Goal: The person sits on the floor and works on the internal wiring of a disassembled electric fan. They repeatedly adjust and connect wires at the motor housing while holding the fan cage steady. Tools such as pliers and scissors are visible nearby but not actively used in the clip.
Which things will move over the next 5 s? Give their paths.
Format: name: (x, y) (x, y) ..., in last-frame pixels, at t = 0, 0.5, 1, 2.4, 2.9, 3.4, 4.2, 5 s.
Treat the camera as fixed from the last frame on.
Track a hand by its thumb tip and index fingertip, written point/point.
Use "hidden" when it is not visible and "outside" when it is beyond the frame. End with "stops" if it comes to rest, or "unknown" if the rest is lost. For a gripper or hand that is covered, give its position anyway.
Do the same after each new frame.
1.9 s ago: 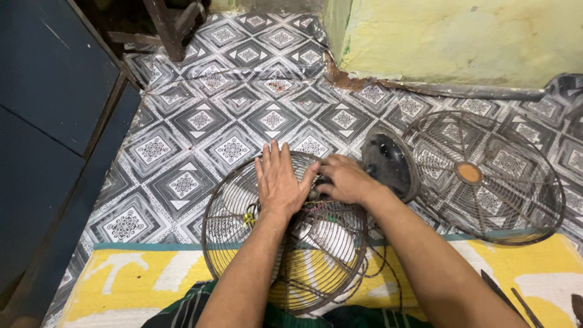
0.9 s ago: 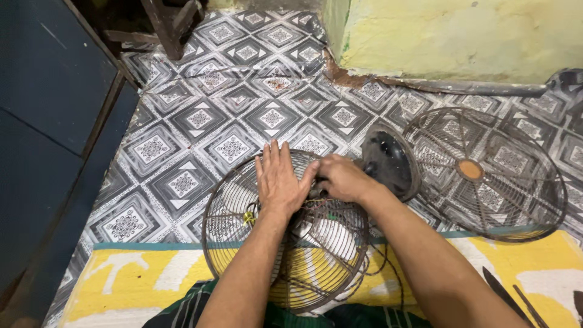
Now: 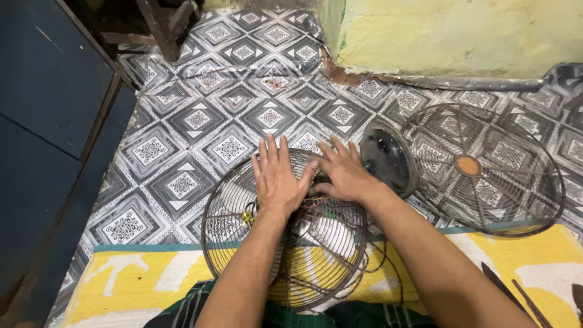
left hand: (315, 163)/(277, 139) (314, 164)/(277, 137) (300, 178)/(277, 151) (297, 174)/(271, 151) stops

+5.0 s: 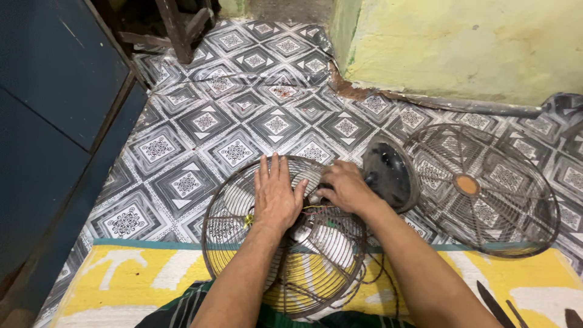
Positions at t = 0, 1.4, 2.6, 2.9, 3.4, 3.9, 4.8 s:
left hand: (306, 177)/(283, 156) (308, 178)/(283, 156) (307, 178)/(282, 157) (307, 177)/(282, 157) (307, 177)/(283, 156) (308, 180)/(282, 156) (316, 201)/(284, 154)
right hand: (321, 195)/(322, 179) (322, 194)/(323, 180) (320, 196)/(318, 184) (319, 194)/(319, 186) (358, 175)/(358, 168) (353, 208)/(357, 163) (332, 225)/(341, 172)

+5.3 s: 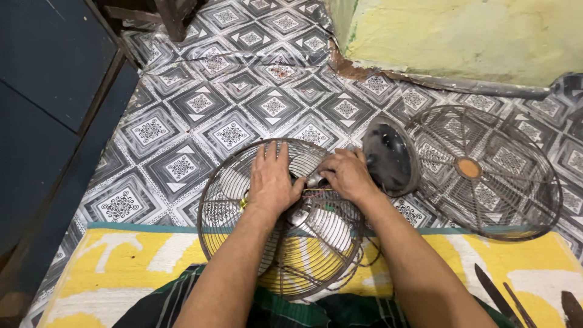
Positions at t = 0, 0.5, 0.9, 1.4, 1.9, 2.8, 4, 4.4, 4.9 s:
left hand: (302, 182)/(280, 142) (302, 179)/(280, 142) (301, 179)/(281, 142) (297, 178)/(282, 144) (293, 171)/(279, 147) (294, 173)/(274, 166) (292, 170)/(272, 165) (296, 177)/(272, 144) (290, 190)/(275, 173)
right hand: (324, 176)/(320, 171) (354, 136)/(352, 132) (358, 134)/(360, 116) (329, 191)/(329, 164) (374, 154)/(402, 120) (381, 151)/(405, 133) (395, 135)/(402, 128) (334, 169)/(346, 133) (342, 185)/(346, 170)

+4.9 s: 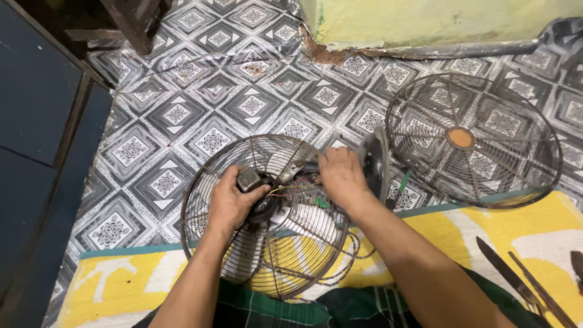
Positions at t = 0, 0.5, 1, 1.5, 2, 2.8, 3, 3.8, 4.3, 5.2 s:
black table fan with wire cage and exposed wiring: (275, 204) (271, 201) (263, 205) (265, 203) (267, 200) (269, 204) (273, 203) (298, 200) stops
left hand: (268, 189)/(251, 175) (266, 191)/(251, 172) (263, 190)/(249, 172) (264, 192)/(251, 175) (262, 190)/(248, 170) (257, 186)/(241, 164) (256, 172)/(234, 148) (305, 179)/(302, 173) (271, 145)/(260, 146) (288, 162)/(289, 145)
right hand: (324, 176)/(326, 159) (328, 181)/(325, 164) (329, 185)/(322, 168) (334, 163)/(319, 156) (329, 146)/(318, 139) (339, 139)/(341, 112) (335, 128)/(338, 88) (345, 128)/(351, 103) (345, 130)/(350, 105) (335, 132)/(345, 86)

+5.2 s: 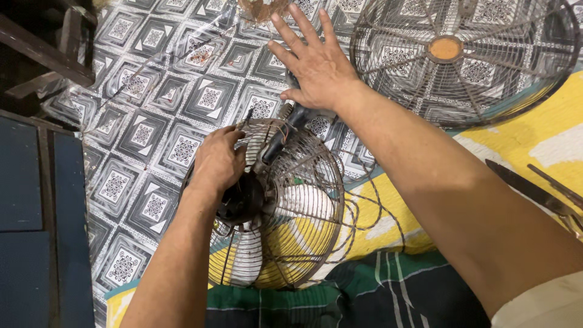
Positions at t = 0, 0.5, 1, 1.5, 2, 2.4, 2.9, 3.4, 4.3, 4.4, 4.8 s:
left hand: (244, 150)/(241, 131) (262, 146)/(263, 140) (253, 145)/(253, 145) (255, 144)/(256, 135) (223, 133)/(218, 132) (228, 140)/(224, 139) (225, 132)/(189, 109) (218, 131)/(190, 113) (221, 129)/(219, 133) (224, 131)/(221, 133) (242, 146)/(234, 142)
right hand: (281, 99)/(268, 41) (285, 98)/(275, 41) (292, 91)/(292, 57) (293, 90)/(291, 56) (294, 89)/(288, 49) (297, 88)/(292, 48) (294, 91)/(290, 49) (293, 87)/(292, 50) (283, 79)/(282, 47) (282, 78)/(281, 47) (277, 80)/(277, 52)

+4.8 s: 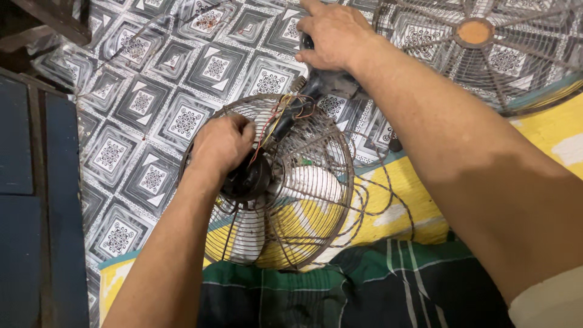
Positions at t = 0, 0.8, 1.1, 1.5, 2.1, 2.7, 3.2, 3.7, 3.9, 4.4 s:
left hand: (255, 128)/(245, 124) (220, 90)/(176, 79) (217, 87)/(175, 81) (212, 85)/(175, 82) (211, 85)/(177, 84) (214, 88)/(179, 87) (204, 85)/(180, 86) (204, 84)/(183, 86) (205, 85)/(184, 86) (202, 87)/(193, 89)
right hand: (299, 60)/(301, 27) (304, 92)/(308, 19) (291, 138)/(291, 69) (275, 162)/(257, 109) (276, 157)/(266, 101) (271, 157)/(273, 94) (284, 147)/(283, 93) (282, 151)/(279, 101) (282, 157)/(279, 103) (294, 139)/(281, 111)

